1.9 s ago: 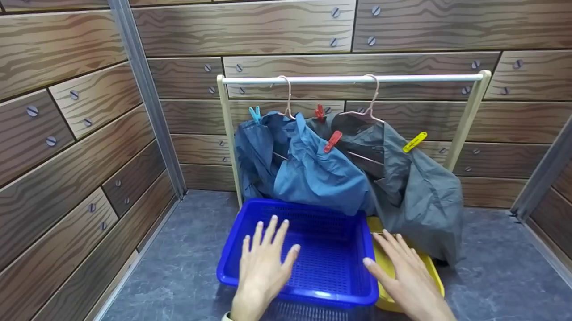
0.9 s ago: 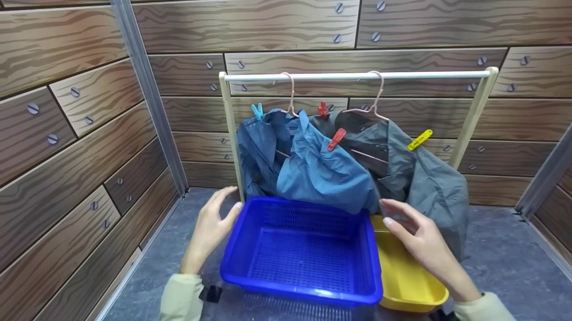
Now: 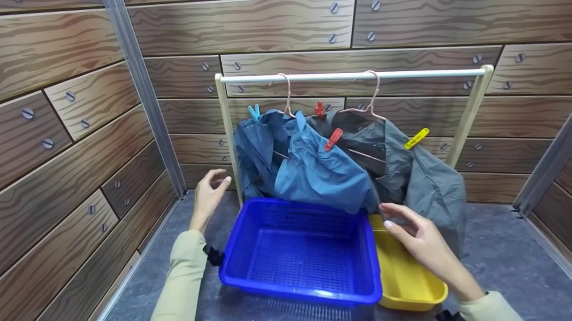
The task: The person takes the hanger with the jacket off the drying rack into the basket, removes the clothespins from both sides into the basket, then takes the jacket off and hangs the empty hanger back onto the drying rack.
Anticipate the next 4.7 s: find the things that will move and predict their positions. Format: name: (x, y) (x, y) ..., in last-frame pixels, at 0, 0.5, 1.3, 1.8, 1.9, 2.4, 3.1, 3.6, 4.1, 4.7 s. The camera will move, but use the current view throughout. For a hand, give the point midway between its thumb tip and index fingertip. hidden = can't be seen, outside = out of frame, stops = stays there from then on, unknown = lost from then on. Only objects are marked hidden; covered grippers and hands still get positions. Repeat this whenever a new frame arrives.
left hand: (239, 178) (234, 170) (241, 158) (242, 159) (242, 159) (242, 160) stops
right hand: (389, 217) (387, 208) (385, 214) (384, 213) (384, 212) (380, 193) (358, 170) (353, 164) (355, 159) (357, 156)

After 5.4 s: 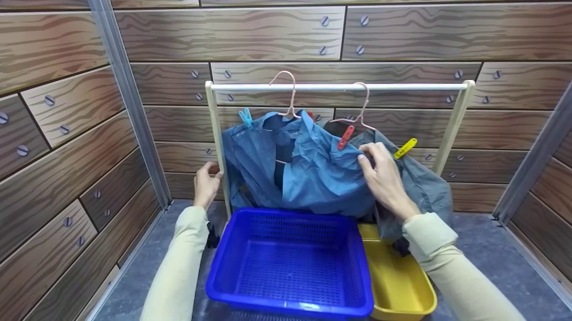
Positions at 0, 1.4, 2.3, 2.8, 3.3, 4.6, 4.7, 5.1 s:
blue jacket: (300, 169) (318, 195) (310, 206) (305, 211) (307, 218) (308, 231) stops
pink wire hanger: (290, 115) (309, 158) (297, 168) (294, 174) (296, 182) (297, 199) stops
red clothespin: (346, 136) (370, 172) (358, 182) (357, 189) (363, 197) (364, 216) stops
light blue clothespin: (246, 118) (259, 165) (244, 176) (237, 182) (235, 190) (236, 209) stops
left hand: (232, 173) (236, 168) (245, 194) (234, 199) (232, 207) (232, 224) stops
right hand: (365, 160) (390, 192) (383, 203) (381, 208) (387, 217) (388, 235) stops

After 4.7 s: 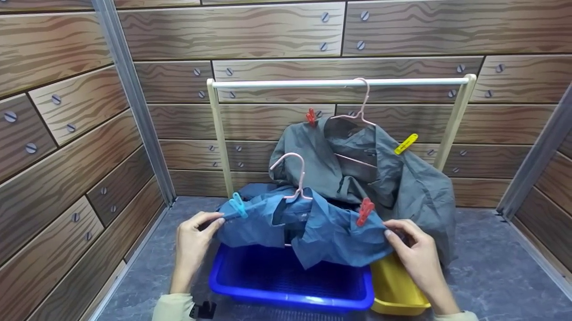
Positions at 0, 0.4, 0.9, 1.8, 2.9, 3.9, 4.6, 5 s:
red clothespin: (365, 211) (364, 213) (364, 216) (363, 212) (368, 217) (372, 223) (385, 219) (396, 220)
right hand: (390, 230) (388, 230) (389, 233) (389, 229) (384, 219) (385, 226) (401, 223) (412, 223)

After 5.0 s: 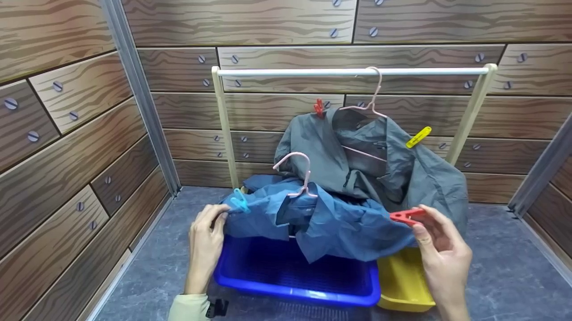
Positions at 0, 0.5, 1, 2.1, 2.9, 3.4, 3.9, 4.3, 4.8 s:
blue jacket: (316, 220) (315, 219) (317, 220) (316, 219) (338, 212) (335, 214) (332, 216) stops
red clothespin: (407, 217) (423, 236) (420, 254) hidden hidden hidden hidden hidden hidden
right hand: (423, 220) (427, 237) (419, 257) (365, 241) (268, 218) (252, 202) (246, 208) (247, 204) (248, 202)

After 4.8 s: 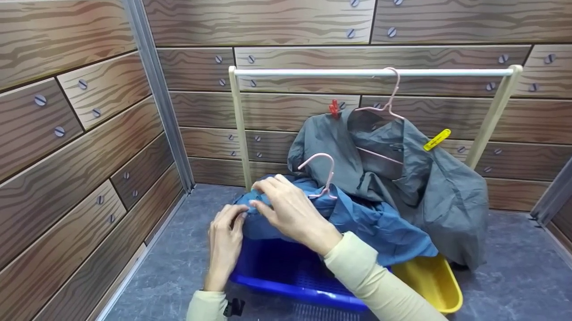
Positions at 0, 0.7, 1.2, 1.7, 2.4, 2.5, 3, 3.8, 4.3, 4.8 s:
blue jacket: (344, 218) (301, 225) (316, 218) (328, 223) (330, 222) (329, 221) (330, 222) (330, 223) (325, 222) (319, 220)
pink wire hanger: (325, 193) (327, 182) (325, 194) (324, 193) (320, 191) (320, 190) (320, 190) (326, 196) stops
light blue clothespin: (256, 198) (285, 206) (332, 220) (391, 230) (431, 263) (431, 264) (408, 283) stops
right hand: (261, 201) (294, 208) (342, 222) (406, 234) (435, 263) (435, 263) (418, 247) (356, 216) (368, 215) (391, 222)

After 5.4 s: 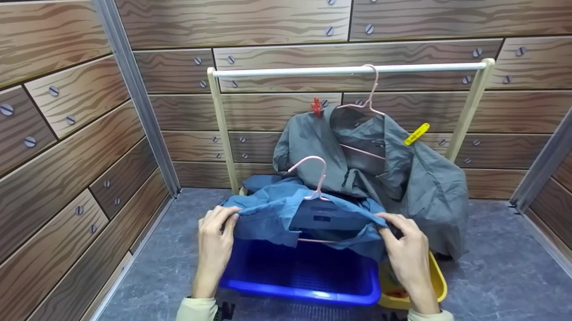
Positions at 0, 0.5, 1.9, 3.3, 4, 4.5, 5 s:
blue jacket: (306, 218) (306, 218) (307, 217) (312, 216) (315, 216) (323, 214) (317, 213)
pink wire hanger: (317, 196) (316, 202) (324, 192) (315, 194) (310, 193) (313, 175) (305, 172)
left hand: (250, 215) (262, 217) (241, 217) (252, 217) (254, 216) (251, 215) (236, 214)
right hand: (382, 221) (375, 223) (391, 219) (402, 218) (410, 219) (428, 224) (424, 221)

